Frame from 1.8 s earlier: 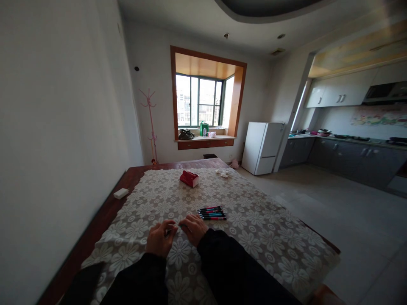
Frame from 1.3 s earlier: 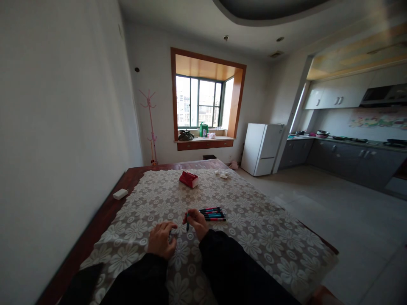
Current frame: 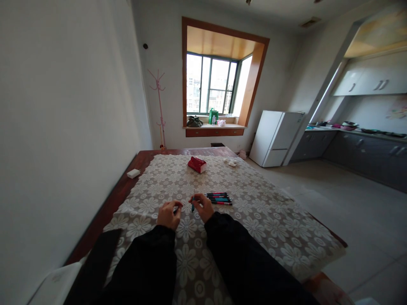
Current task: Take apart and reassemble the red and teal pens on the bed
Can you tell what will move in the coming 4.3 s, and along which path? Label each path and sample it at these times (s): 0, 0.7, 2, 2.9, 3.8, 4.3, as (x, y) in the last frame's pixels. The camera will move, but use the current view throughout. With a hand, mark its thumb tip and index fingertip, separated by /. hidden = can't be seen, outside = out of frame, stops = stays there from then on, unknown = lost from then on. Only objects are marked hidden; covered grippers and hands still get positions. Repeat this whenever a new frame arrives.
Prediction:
teal pen: (193, 206) (201, 204) (204, 198) (198, 204) hidden hidden
right hand: (193, 201)/(193, 198) (201, 192)/(199, 196) (198, 196)/(199, 197) (192, 202)/(191, 201) (191, 204)/(189, 204) (191, 205)/(189, 204)

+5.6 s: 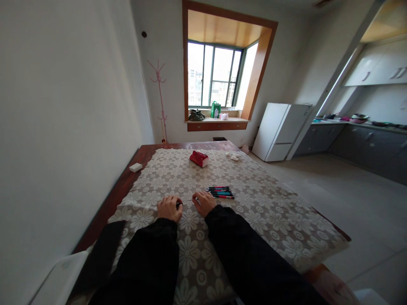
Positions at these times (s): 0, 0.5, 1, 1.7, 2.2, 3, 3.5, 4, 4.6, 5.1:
teal pen: (197, 199) (196, 201) (194, 203) (192, 203) (192, 202) (191, 201) stops
left hand: (180, 205)/(181, 203) (185, 205)/(186, 201) (188, 205)/(189, 202) (188, 206)/(190, 202) (187, 204)/(189, 200) (187, 204)/(188, 200) (187, 203)/(188, 200) (187, 202)/(188, 200) (186, 201)/(187, 202) (185, 200)/(185, 198)

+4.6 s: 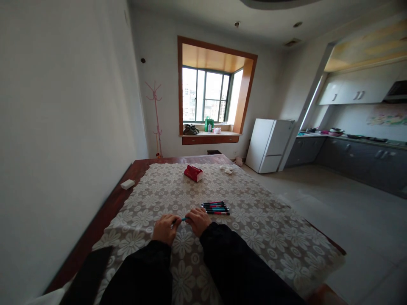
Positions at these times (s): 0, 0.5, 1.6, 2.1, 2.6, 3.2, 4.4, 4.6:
left hand: (180, 220)/(181, 222) (179, 219)/(179, 217) (171, 211)/(171, 211) (128, 247)/(129, 233) (107, 263)/(105, 248) unknown
right hand: (186, 221)/(186, 220) (186, 219)/(186, 218) (186, 219)/(186, 219) (186, 219)/(186, 217) (186, 220)/(185, 217) (186, 217)/(185, 218) (185, 222)/(187, 223) (180, 233)/(183, 230)

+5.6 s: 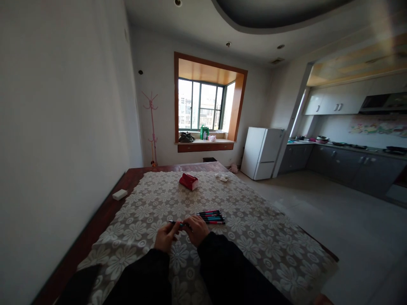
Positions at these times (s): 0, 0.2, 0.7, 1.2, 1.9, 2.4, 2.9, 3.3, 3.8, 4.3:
teal pen: (181, 224) (194, 221) hidden hidden hidden hidden hidden hidden hidden hidden
bunch of red and teal pens: (212, 218) (212, 218) (212, 218) (204, 217) (192, 220) (180, 235) (174, 236) (157, 225) (159, 224) (156, 231)
left hand: (180, 223)/(181, 225) (179, 223)/(178, 221) (181, 224)/(180, 225) (181, 225)/(181, 225) (188, 233)/(185, 219) (193, 241)/(189, 231) (187, 233)/(185, 234) (171, 220)/(165, 225) (164, 225)/(159, 226) (158, 235)/(161, 223)
right hand: (183, 227)/(183, 225) (196, 223)/(196, 221) (213, 225)/(212, 221) (211, 224)/(207, 209) (190, 221)/(190, 217) (177, 246)/(177, 242) (178, 249)/(174, 230) (179, 246)/(178, 225) stops

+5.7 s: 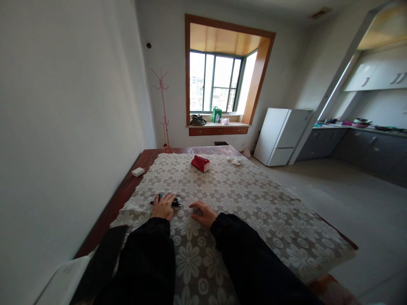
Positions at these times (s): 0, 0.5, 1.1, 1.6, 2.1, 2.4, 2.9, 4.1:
left hand: (168, 208)/(177, 194) (178, 209)/(182, 196) (169, 208)/(175, 194) (169, 207)/(172, 194) (173, 207)/(173, 193) (172, 207)/(175, 194) (176, 208)/(174, 195) (176, 203)/(177, 198)

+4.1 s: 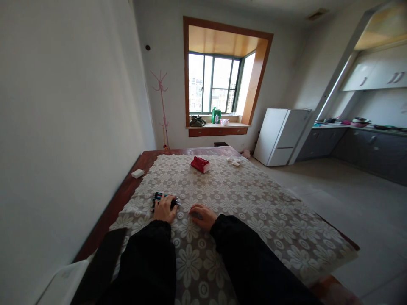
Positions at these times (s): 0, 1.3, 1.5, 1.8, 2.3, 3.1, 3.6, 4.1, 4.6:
left hand: (176, 205)/(176, 200) (191, 207)/(189, 205) (187, 209)/(189, 206) (188, 208)/(190, 207) (191, 211)/(191, 210) (189, 210)/(188, 217) (192, 212)/(193, 209) (192, 210)/(192, 215) (192, 212)/(193, 214)
right hand: (193, 221)/(189, 215) (200, 209)/(198, 204) (200, 210)/(199, 208) (200, 207)/(200, 210) (200, 208)/(201, 211) (199, 210)/(200, 213) (200, 209)/(201, 210) (199, 214)/(200, 214) (199, 216)/(199, 215)

